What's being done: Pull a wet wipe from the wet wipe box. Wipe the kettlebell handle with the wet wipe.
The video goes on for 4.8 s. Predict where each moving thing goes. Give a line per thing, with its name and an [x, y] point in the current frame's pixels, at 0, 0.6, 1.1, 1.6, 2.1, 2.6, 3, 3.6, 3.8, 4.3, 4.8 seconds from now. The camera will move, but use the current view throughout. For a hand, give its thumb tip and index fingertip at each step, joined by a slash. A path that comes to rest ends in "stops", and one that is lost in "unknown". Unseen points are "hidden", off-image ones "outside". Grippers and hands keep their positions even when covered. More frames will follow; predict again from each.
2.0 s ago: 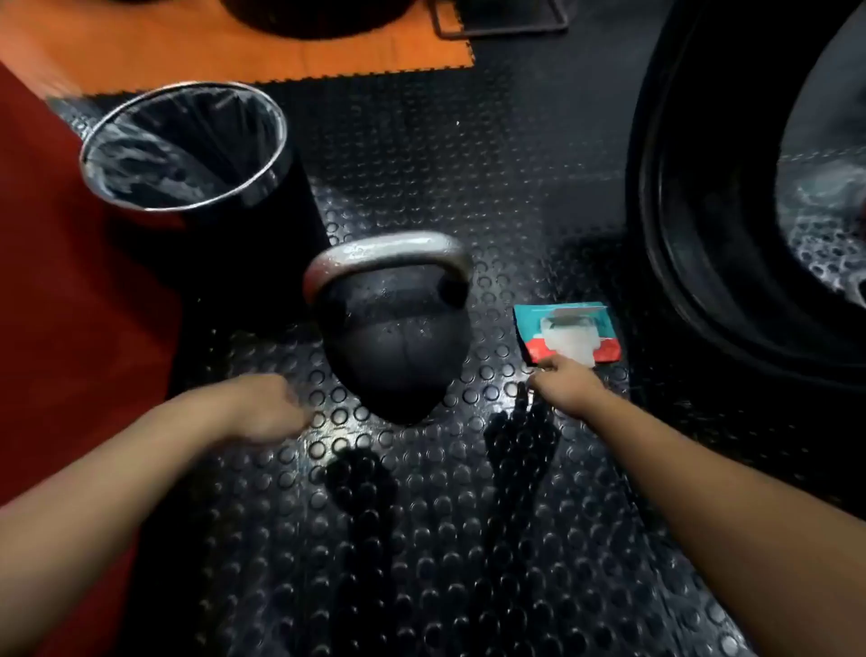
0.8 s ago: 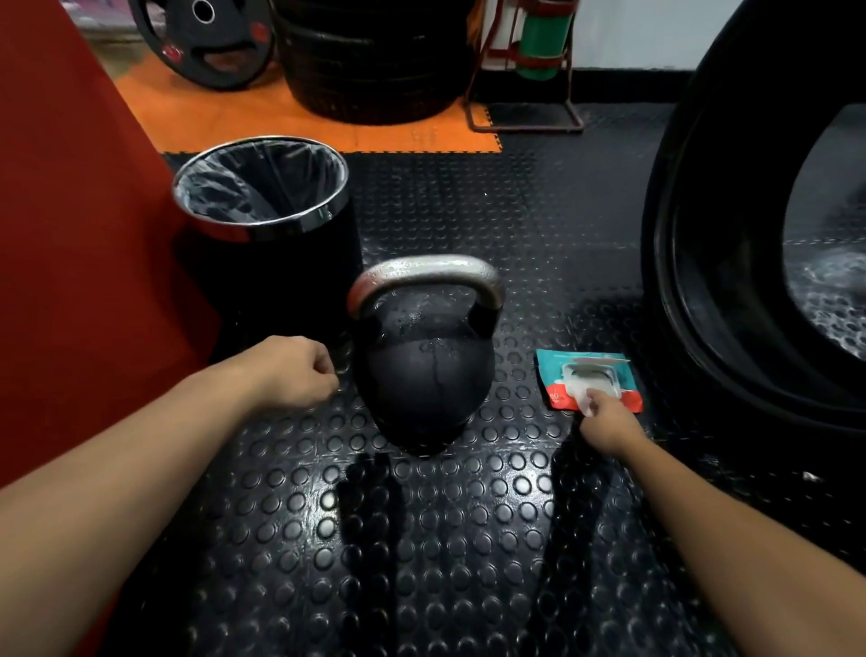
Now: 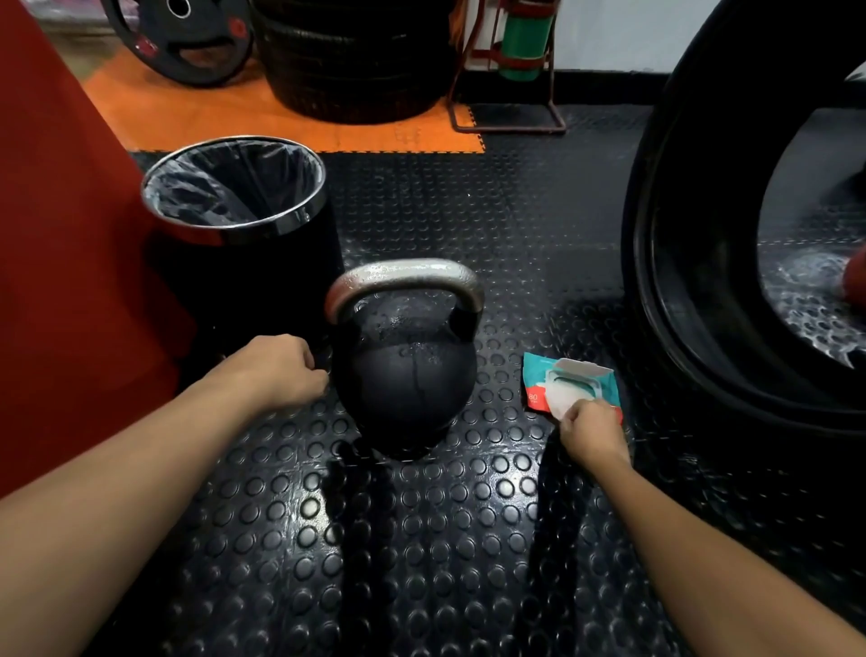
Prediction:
white wet wipe: [564, 398] [506, 315] [489, 286] [471, 303] [469, 316] [486, 351] [497, 354] [516, 343] [502, 367] [471, 380] [474, 411]
black kettlebell with silver handle: [405, 356] [405, 356] [405, 356] [406, 350] [408, 367] [417, 410] [421, 417] [422, 417] [421, 417] [418, 426] [422, 465]
left hand: [320, 371]/[311, 371] [311, 352]/[294, 312] [337, 335]/[327, 297] [362, 309]/[343, 310] [364, 321]/[338, 326] [368, 365]/[343, 365] [376, 391]/[348, 371] [371, 390]/[350, 371] [371, 387]/[352, 366] [380, 386]/[356, 380] [371, 417]/[352, 441]
right hand: [573, 419]/[569, 426] [523, 319]/[518, 318] [483, 331]/[471, 300] [464, 347]/[451, 319] [469, 353]/[449, 323] [483, 385]/[471, 358] [494, 405]/[471, 388] [534, 335]/[496, 353] [506, 350]/[478, 370] [502, 338]/[465, 367] [511, 361]/[498, 386]

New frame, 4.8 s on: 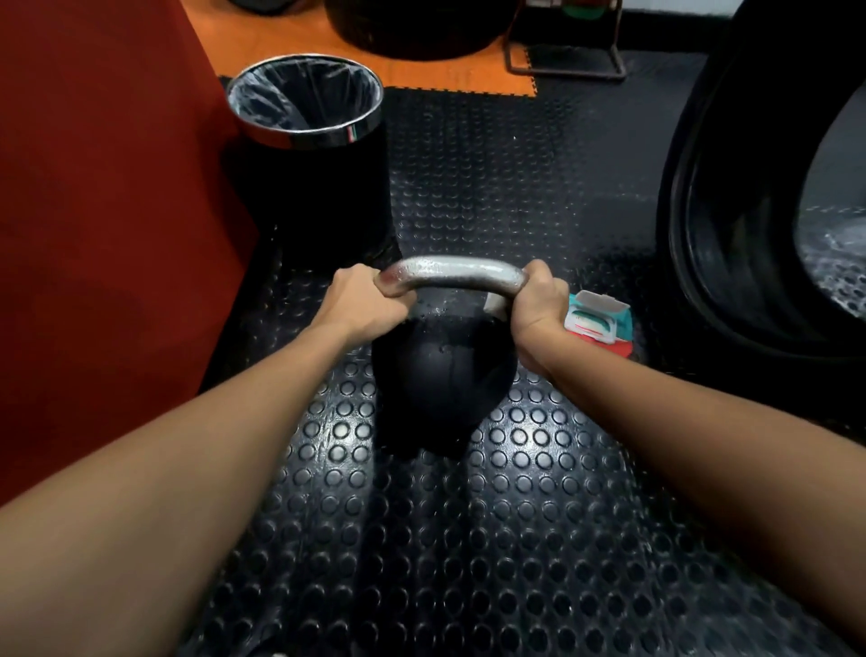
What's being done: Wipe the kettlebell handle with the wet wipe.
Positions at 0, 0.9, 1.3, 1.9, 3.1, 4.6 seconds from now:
white wet wipe: [495, 303] [534, 317] [533, 310] [527, 295] [532, 326] [532, 313]
black kettlebell with silver handle: [447, 344] [441, 375] stops
left hand: [409, 296]/[392, 315] [401, 355]/[379, 346] [397, 354]/[379, 335] stops
right hand: [533, 267]/[519, 287] [536, 329]/[511, 316] [526, 315]/[501, 328] [532, 318]/[507, 321] [519, 344]/[505, 344] [537, 300]/[496, 307]

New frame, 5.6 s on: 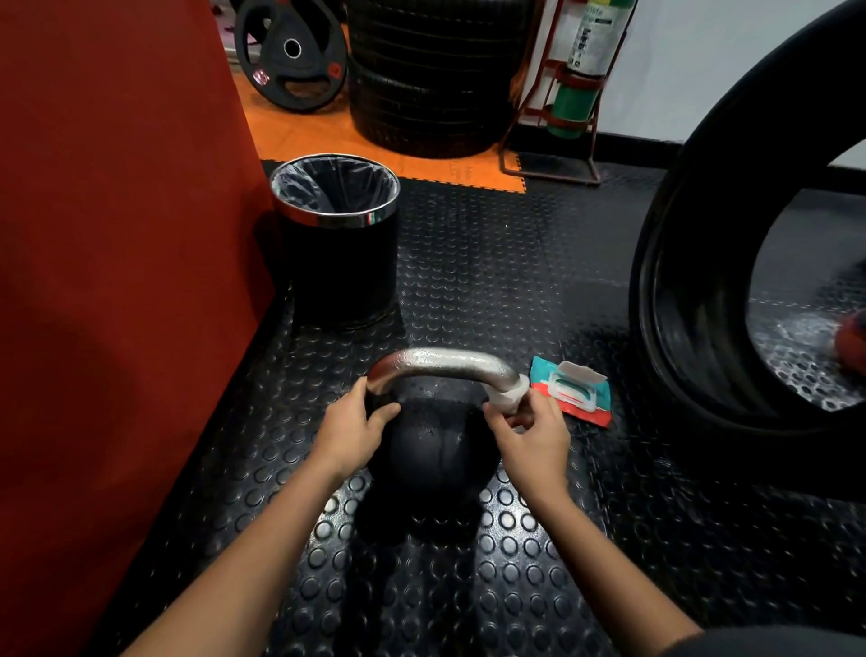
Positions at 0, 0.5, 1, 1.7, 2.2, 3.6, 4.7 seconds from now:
white wet wipe: [509, 396] [507, 400] [505, 408] [509, 403] [522, 380] [517, 377] [502, 363]
left hand: [395, 401]/[385, 386] [396, 400]/[383, 386] [396, 400]/[383, 385] [395, 402]/[382, 391] [396, 402]/[383, 388] [393, 411]/[377, 398] [390, 421]/[370, 397]
right hand: [488, 405]/[501, 402] [468, 419]/[489, 401] [516, 366]/[486, 385] [529, 357]/[500, 373] [542, 374]/[498, 383] [542, 368]/[503, 367] [529, 354]/[490, 348]

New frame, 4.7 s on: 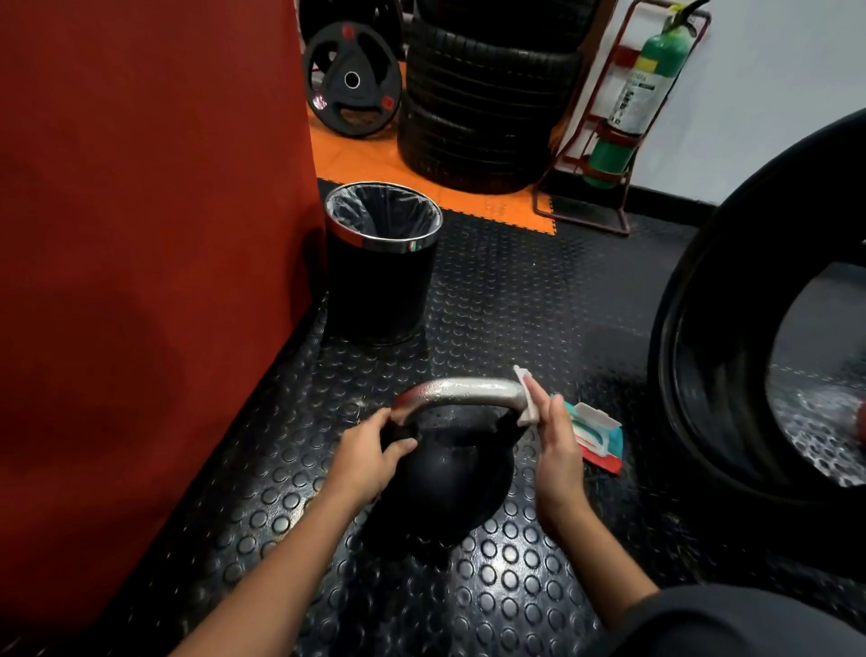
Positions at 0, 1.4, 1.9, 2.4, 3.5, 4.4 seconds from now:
right hand: [554, 392]/[516, 381] [544, 382]/[503, 393] [545, 374]/[500, 374] [531, 374]/[495, 367] [535, 396]/[514, 379] [523, 397]/[506, 370]

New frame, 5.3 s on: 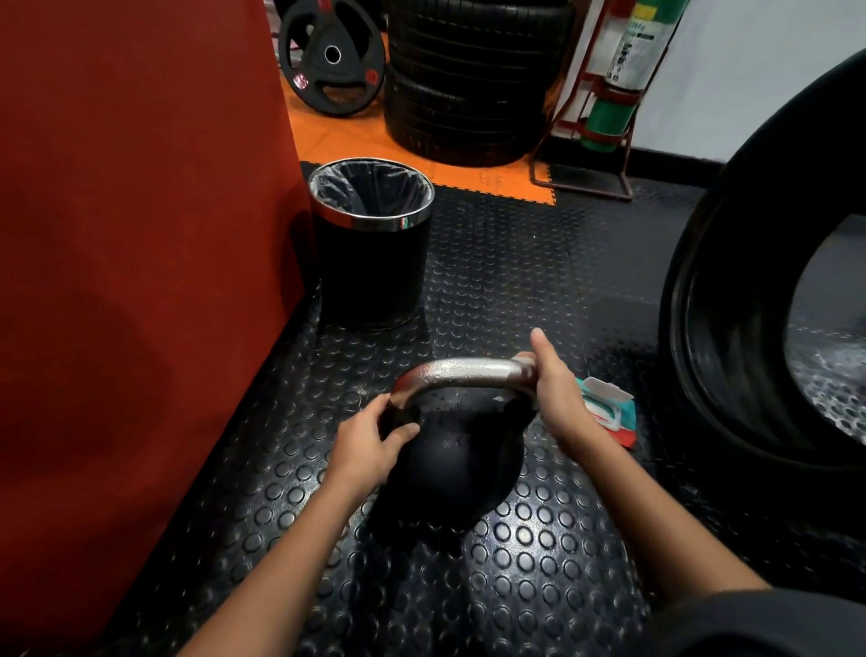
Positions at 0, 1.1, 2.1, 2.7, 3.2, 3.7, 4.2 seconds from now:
white wet wipe: [525, 360] [529, 379] [534, 384] [522, 371] [528, 382] [529, 386] [535, 377]
left hand: [414, 426]/[403, 404] [415, 423]/[412, 403] [399, 411]/[410, 401] [435, 409]/[425, 406] [442, 402]/[423, 387] [436, 401]/[411, 388] [440, 403]/[413, 390]
right hand: [532, 328]/[497, 369] [543, 366]/[515, 360] [554, 364]/[514, 362] [531, 378]/[518, 351] [515, 400]/[522, 358] [521, 408]/[535, 363] [530, 386]/[513, 369]

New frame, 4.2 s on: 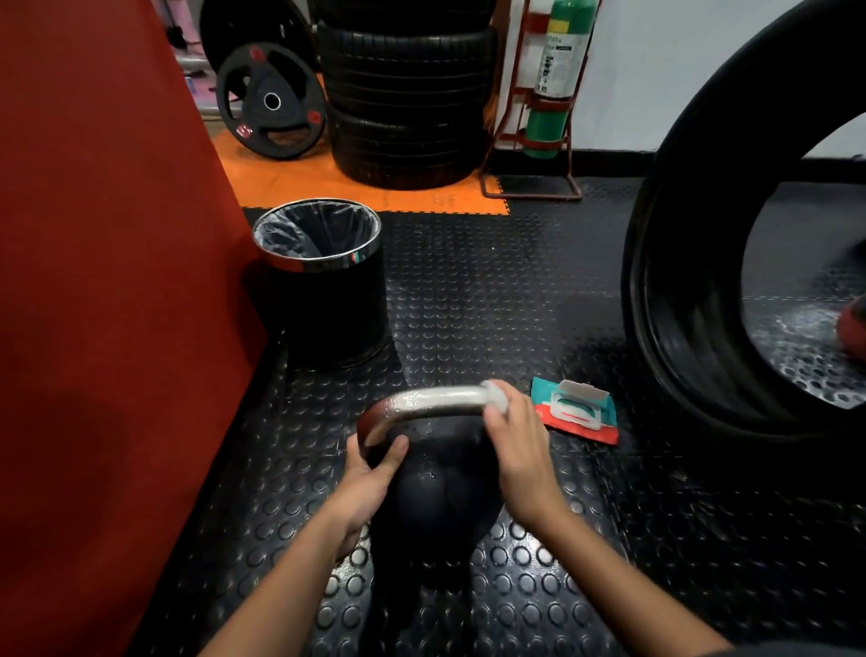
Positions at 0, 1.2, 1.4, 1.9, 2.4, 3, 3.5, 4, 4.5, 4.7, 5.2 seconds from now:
white wet wipe: [495, 397] [504, 411] [498, 414] [488, 393] [469, 399] [471, 395] [458, 396] [481, 397] [446, 402] [444, 403] [433, 404]
right hand: [490, 408]/[475, 391] [527, 401]/[500, 388] [515, 417]/[506, 393] [499, 366]/[473, 405] [484, 395]/[476, 367] [486, 384]/[460, 394] [461, 380]/[438, 392] [491, 396]/[469, 385] [437, 415]/[445, 376] [441, 438]/[454, 377] [428, 422]/[433, 378]

